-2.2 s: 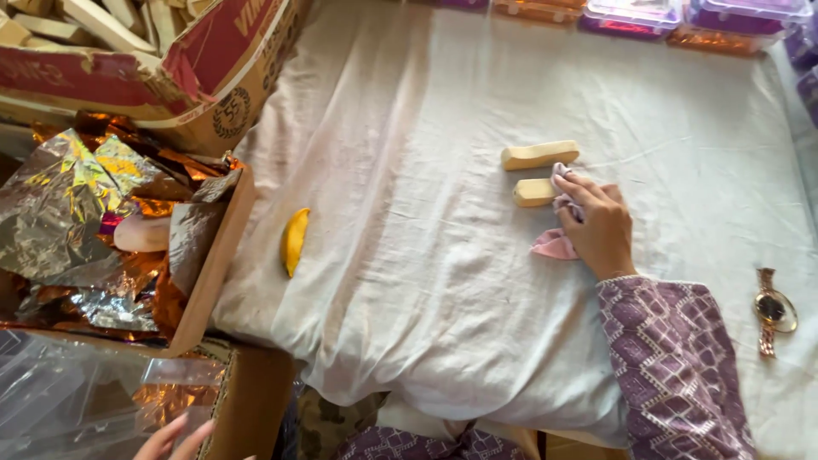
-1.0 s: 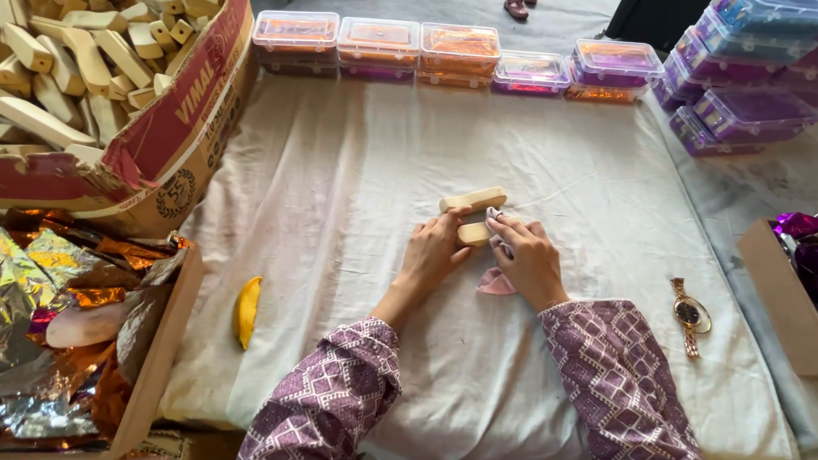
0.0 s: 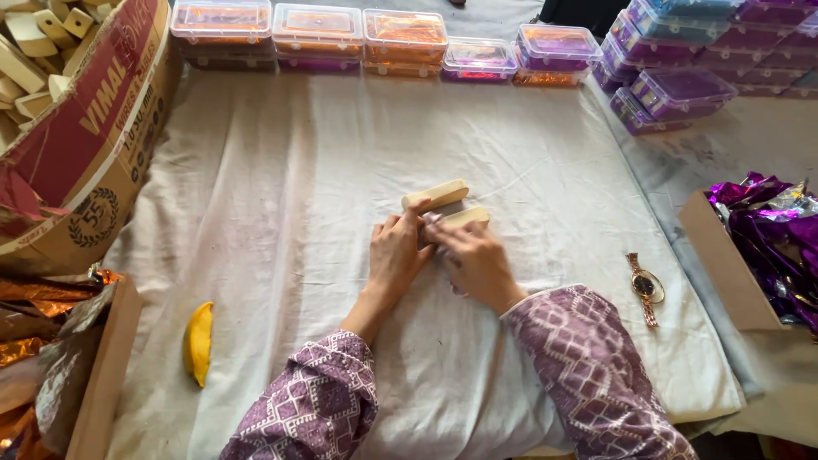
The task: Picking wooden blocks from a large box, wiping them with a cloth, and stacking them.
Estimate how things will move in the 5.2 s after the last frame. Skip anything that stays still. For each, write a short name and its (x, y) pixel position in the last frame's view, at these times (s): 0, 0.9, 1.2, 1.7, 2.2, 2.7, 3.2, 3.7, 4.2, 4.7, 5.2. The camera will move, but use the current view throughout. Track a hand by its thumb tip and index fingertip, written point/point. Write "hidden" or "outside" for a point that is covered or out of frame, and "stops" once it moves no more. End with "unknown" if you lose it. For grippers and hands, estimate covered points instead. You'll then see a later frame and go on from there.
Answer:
pink cloth: (447, 258) (444, 261) (482, 259) (481, 263) (477, 267) (475, 268) (476, 269) (481, 267) (473, 270) (473, 271) (466, 268)
left hand: (437, 246)/(424, 197) (434, 250)/(423, 206) (444, 248)/(426, 217) (442, 241)/(425, 220) (442, 240)/(425, 217) (429, 237)/(421, 199) (428, 241)/(416, 191) (438, 237)/(432, 221) (437, 247)/(431, 213) stops
right hand: (445, 253)/(432, 224) (442, 254)/(432, 232) (484, 225)/(477, 209) (476, 236)/(464, 214) (473, 231)/(462, 209) (470, 230)/(462, 204) (469, 231)/(461, 208) (475, 229)/(467, 207) (463, 247)/(455, 223) (459, 248)/(451, 228) (449, 252)/(440, 232)

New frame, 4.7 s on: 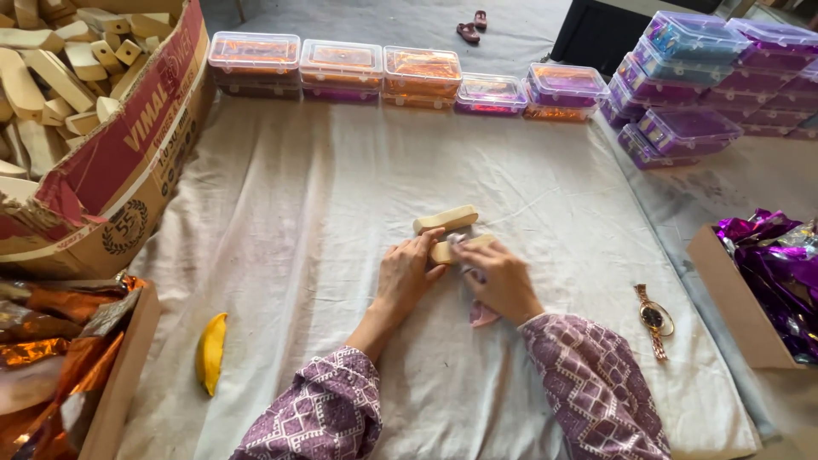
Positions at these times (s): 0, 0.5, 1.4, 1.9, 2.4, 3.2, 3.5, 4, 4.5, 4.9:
pink cloth: (479, 293) (473, 289) (484, 289) (475, 288) (460, 284) (484, 288) (474, 284) (483, 289) (494, 285) (470, 280)
right hand: (467, 270)/(459, 250) (457, 273)/(449, 253) (473, 266)/(462, 242) (465, 272)/(451, 245) (457, 276)/(445, 245) (478, 259)/(463, 233) (462, 267)/(443, 246) (468, 262)/(453, 239) (483, 254)/(472, 231) (462, 268)/(450, 241)

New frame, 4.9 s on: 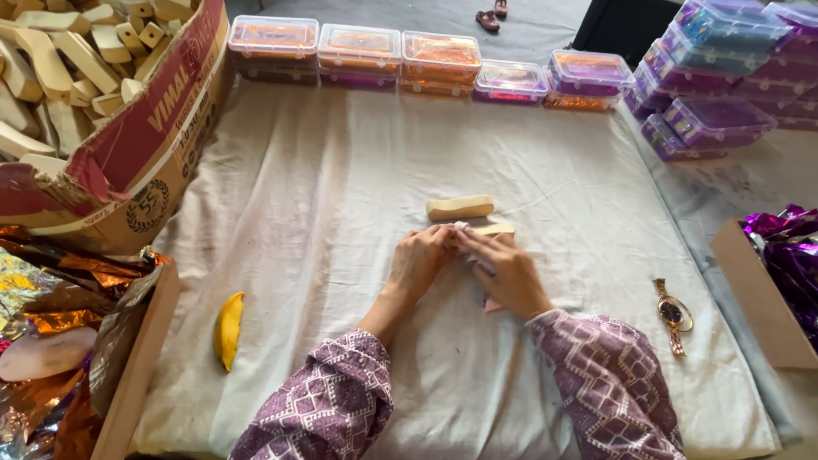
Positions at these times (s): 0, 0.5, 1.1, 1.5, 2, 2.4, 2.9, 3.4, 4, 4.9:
pink cloth: (483, 271) (483, 273) (505, 276) (483, 271) (479, 273) (502, 271) (499, 277) (502, 277) (510, 279) (512, 284)
left hand: (457, 246)/(453, 233) (460, 253)/(453, 208) (460, 256)/(454, 211) (460, 254)/(454, 213) (460, 254)/(452, 212) (458, 257)/(452, 214) (459, 257)/(453, 215) (467, 250)/(453, 222) (457, 249)/(455, 218) (457, 255)/(455, 228)
right hand: (475, 259)/(464, 232) (468, 265)/(458, 236) (488, 251)/(478, 225) (472, 265)/(458, 236) (470, 265)/(455, 235) (492, 249)/(478, 220) (486, 254)/(471, 229) (487, 251)/(480, 228) (495, 245)/(488, 221) (503, 246)/(496, 227)

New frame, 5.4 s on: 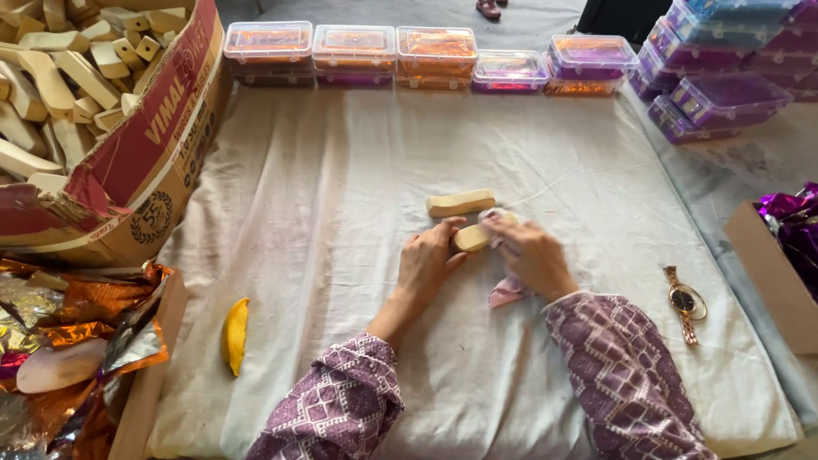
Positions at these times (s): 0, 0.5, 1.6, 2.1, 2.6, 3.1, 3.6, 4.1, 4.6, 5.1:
pale wooden block: (483, 234) (483, 234) (501, 230) (493, 228) (481, 221) (480, 223) (478, 206) (377, 185) stops
pale wooden block: (460, 203) (460, 203) (460, 203) (460, 203) (460, 203) (460, 203) (460, 203) (460, 203) (461, 205) (479, 231)
pink cloth: (505, 279) (511, 278) (500, 277) (513, 279) (479, 240) (481, 256) (515, 256) (508, 255) (508, 235) (476, 239)
left hand: (466, 256)/(462, 224) (469, 258)/(449, 198) (508, 280)/(472, 211) (477, 244)/(456, 191) (464, 248)/(459, 224) (464, 253)/(457, 207) (474, 236)/(468, 211) (396, 202)/(373, 183) (442, 234)/(443, 222) (471, 249)/(461, 215)
right hand: (495, 243)/(486, 218) (497, 237)/(488, 218) (513, 221)/(488, 203) (511, 225)/(506, 227) (473, 243)/(478, 208) (474, 253)/(458, 220) (524, 231)/(510, 213) (504, 235)/(510, 205) (506, 248)/(498, 219) (480, 242)/(476, 213)

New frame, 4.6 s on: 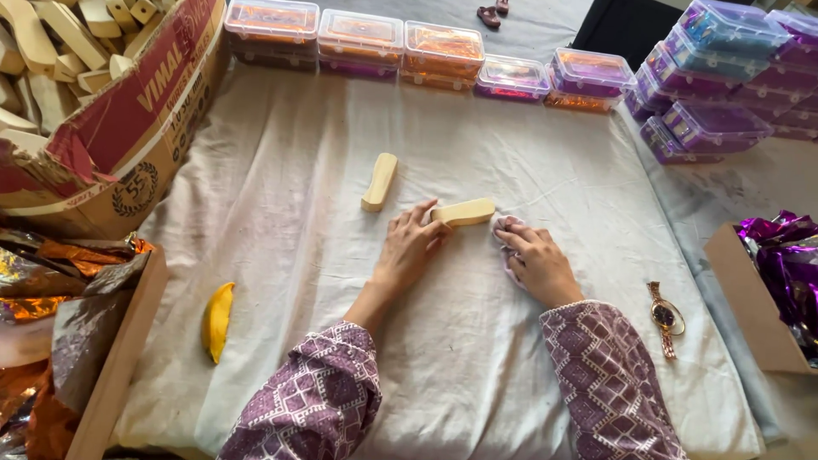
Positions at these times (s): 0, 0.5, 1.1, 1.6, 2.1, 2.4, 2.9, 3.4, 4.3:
pale wooden block: (464, 213) (480, 241) (502, 244) (512, 245) (509, 247) (503, 247) (490, 248) (487, 245) (486, 239)
pink cloth: (507, 248) (479, 249) (499, 248) (481, 250) (475, 253) (530, 256) (503, 266) (510, 254) (497, 253)
left hand: (443, 241)/(445, 229) (471, 259)/(465, 224) (467, 260)/(467, 214) (472, 259)/(469, 216) (467, 264)/(467, 215) (475, 264)/(473, 218) (473, 270)/(467, 217) (469, 270)/(468, 218) (467, 267)/(464, 214)
right hand: (505, 261)/(499, 231) (482, 252)/(481, 223) (496, 251)/(496, 227) (481, 266)/(473, 244) (477, 264)/(475, 251) (530, 246)/(541, 234) (494, 257)/(493, 243) (503, 253)/(497, 235) (491, 254)/(485, 237)

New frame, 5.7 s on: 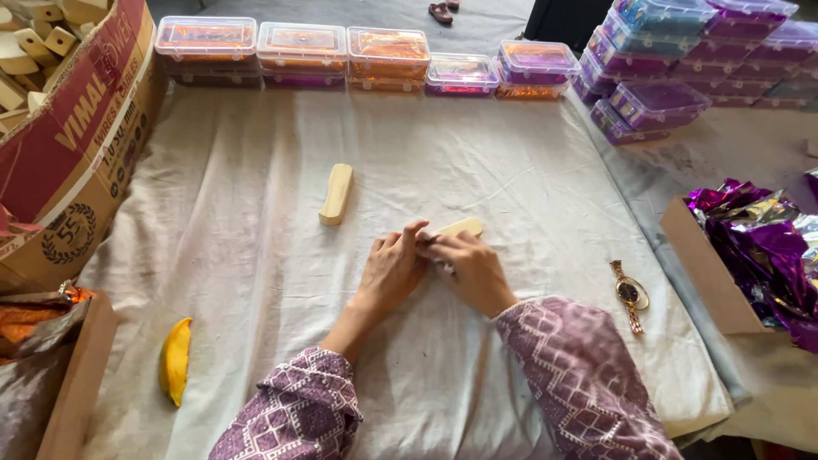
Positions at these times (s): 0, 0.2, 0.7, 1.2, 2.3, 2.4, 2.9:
pink cloth: (438, 253) (480, 245) (474, 245) (465, 246) (470, 245) (449, 248) (448, 243)
right hand: (439, 266)/(429, 249) (475, 238)/(471, 227) (465, 245)/(463, 233) (458, 248)/(456, 235) (469, 245)/(465, 229) (454, 254)/(448, 239) (455, 254)/(450, 236)

